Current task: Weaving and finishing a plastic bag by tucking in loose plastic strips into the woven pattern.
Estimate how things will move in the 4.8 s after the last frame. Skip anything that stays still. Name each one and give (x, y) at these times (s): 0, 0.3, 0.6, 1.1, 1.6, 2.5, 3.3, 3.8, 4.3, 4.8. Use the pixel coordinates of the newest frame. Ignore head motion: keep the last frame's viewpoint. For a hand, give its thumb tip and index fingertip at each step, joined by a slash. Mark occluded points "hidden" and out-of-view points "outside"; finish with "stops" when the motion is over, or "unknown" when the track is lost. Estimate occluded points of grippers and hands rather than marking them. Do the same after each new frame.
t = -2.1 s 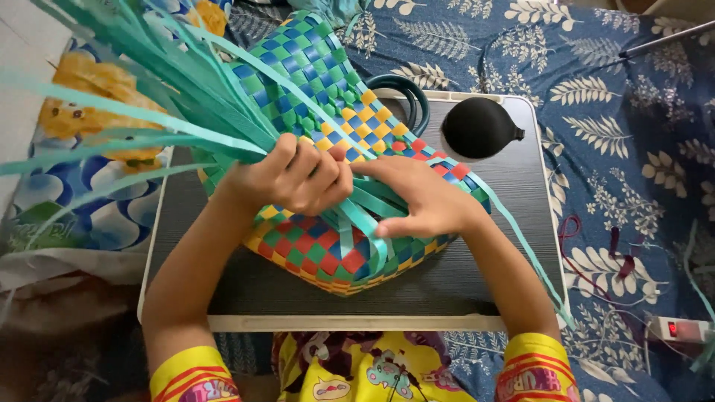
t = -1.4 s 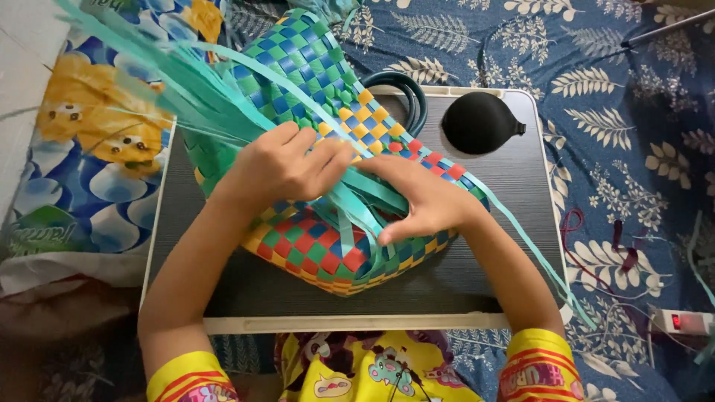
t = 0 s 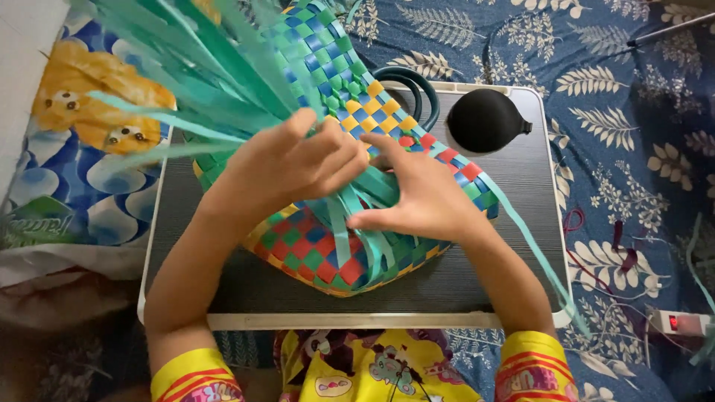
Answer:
multicolored woven plastic bag: (335, 156) (331, 158) (324, 158) (320, 163) (318, 167) (316, 177) (312, 177) (310, 179) (302, 179) (304, 179)
bundle of teal plastic strips: (268, 114) (282, 116) (301, 109) (338, 132) (354, 151) (355, 156) (352, 153) (353, 155) (335, 159) (345, 162)
left hand: (344, 128)/(341, 150) (354, 122)/(339, 138) (346, 120)/(343, 146) (329, 181)/(349, 168) (284, 204)/(328, 175) (336, 136)/(317, 127) (327, 119)/(315, 131) (289, 188)/(267, 192) (354, 271)/(370, 250) (377, 265)/(413, 224)
right hand: (348, 227)/(359, 134) (314, 219)/(333, 137) (316, 208)/(319, 176) (340, 181)/(338, 164) (349, 181)/(348, 200) (352, 213)/(343, 191) (347, 213)/(341, 180) (356, 207)/(341, 203) (342, 188)/(327, 140) (341, 199)/(326, 171)

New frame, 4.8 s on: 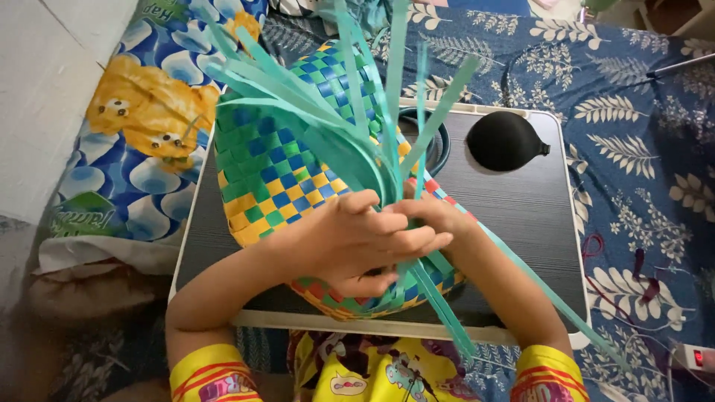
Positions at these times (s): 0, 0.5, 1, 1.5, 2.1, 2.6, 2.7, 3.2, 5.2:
multicolored woven plastic bag: (333, 188) (336, 192) (345, 195) (341, 195) (353, 193) (358, 195) (357, 194) (370, 201) (394, 212)
bundle of teal plastic strips: (374, 173) (353, 160) (335, 164) (308, 165) (314, 165) (310, 173) (309, 172) (317, 178) (332, 185)
single long teal plastic strip: (541, 286) (541, 286) (541, 286) (541, 286) (541, 286) (519, 251) (520, 255) (604, 313) hidden
left hand: (401, 269)/(436, 232) (367, 240)/(425, 198) (393, 210)/(418, 206) (381, 186)/(376, 205) (377, 189)/(372, 205) (376, 189)/(362, 207) (376, 188)/(362, 206) (389, 199)/(374, 211) (411, 215)/(398, 214)
right hand: (367, 208)/(353, 182) (362, 230)/(347, 219) (357, 249)/(350, 234) (345, 244)/(348, 229) (369, 254)/(376, 238) (438, 203)/(461, 202) (442, 203)/(463, 202) (489, 236)/(495, 238) unknown

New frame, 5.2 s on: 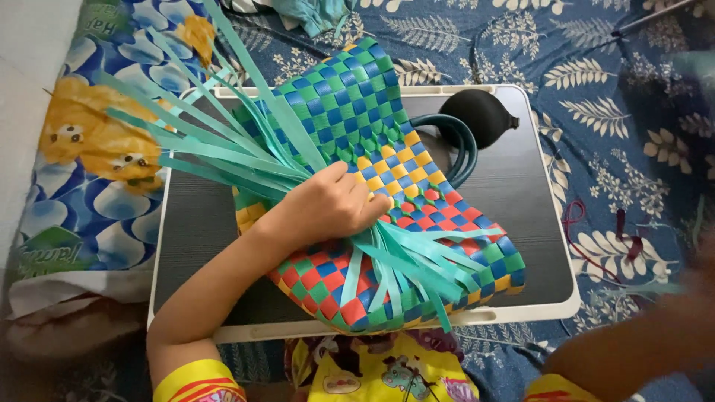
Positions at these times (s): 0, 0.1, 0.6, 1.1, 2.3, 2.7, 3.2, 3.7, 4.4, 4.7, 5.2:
multicolored woven plastic bag: (366, 201) (368, 201) (359, 204) (356, 198) (362, 193) (363, 193) (368, 196) (356, 196) (363, 221) (363, 223) (376, 228)
bundle of teal plastic strips: (299, 182) (301, 181) (296, 180) (293, 181) (293, 169) (297, 170) (295, 170) (276, 152) (125, 101) (128, 114) (226, 166)
single long teal plastic strip: hidden (589, 180) (419, 152) (378, 204) hidden hidden hidden hidden hidden hidden hidden
left hand: (384, 202)/(370, 203) (384, 199)/(384, 202) (368, 190)/(405, 223) (370, 199)/(379, 187) (373, 180)/(346, 202) (380, 182)/(352, 198) (373, 184)/(346, 203) (347, 166)/(327, 183) (153, 92)/(132, 101) (142, 61)/(151, 95) (320, 141)/(307, 163)

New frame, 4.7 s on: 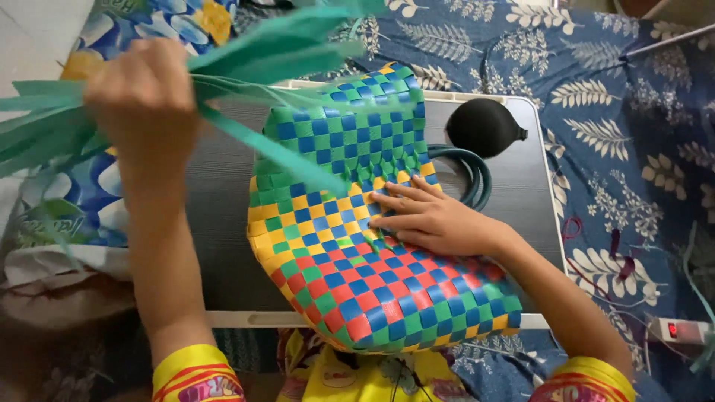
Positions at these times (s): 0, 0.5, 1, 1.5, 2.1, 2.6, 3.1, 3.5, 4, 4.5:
multicolored woven plastic bag: (366, 221) (380, 226) stops
bundle of teal plastic strips: (151, 92) (243, 150) (286, 145) (469, 104) (587, 69) (511, 90) (564, 50) (522, 51) (423, 65) (344, 146)
left hand: (170, 41)/(174, 75) (338, 134)/(321, 156) (343, 136)/(358, 148) (341, 136)/(343, 101) (335, 217)/(356, 187) (344, 213)/(332, 179) (333, 218)/(329, 188) (324, 196)/(308, 177) (309, 242)/(295, 214) (357, 169)/(359, 155)
right hand: (399, 235)/(370, 222) (339, 198)/(296, 192) (387, 179)/(386, 165) (496, 129)/(488, 139) (594, 84)/(585, 92) (515, 122)/(503, 126) (506, 88)/(500, 78) (460, 133)/(452, 141) (443, 158)/(447, 163) (449, 170)/(441, 154)

